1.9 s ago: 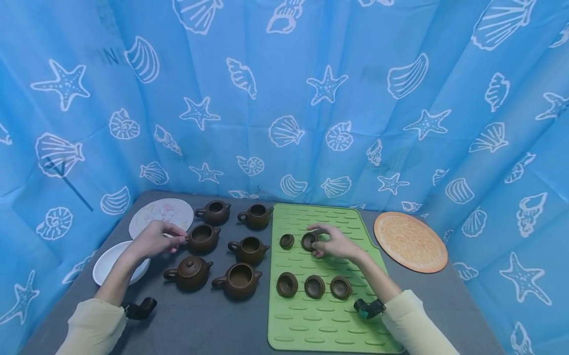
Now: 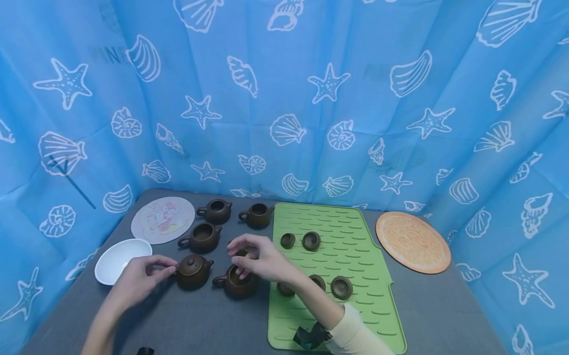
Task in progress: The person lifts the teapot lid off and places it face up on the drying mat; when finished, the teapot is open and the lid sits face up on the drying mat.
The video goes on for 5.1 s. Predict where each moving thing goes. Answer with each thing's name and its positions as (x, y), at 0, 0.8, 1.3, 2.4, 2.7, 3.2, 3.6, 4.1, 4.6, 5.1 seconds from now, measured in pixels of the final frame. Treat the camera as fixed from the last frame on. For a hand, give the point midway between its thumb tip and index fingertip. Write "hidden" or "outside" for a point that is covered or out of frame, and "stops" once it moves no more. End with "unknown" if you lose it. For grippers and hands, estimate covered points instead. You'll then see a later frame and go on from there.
small brown clay teapot lid: (191, 264) (188, 266) (187, 264) (261, 247) (284, 241) (314, 235) (325, 233) (333, 234) (331, 243) (333, 243)
right hand: (235, 255) (195, 262) (195, 261) (270, 245) (292, 234) (317, 226) (329, 225) (336, 231) (341, 240) (339, 241)

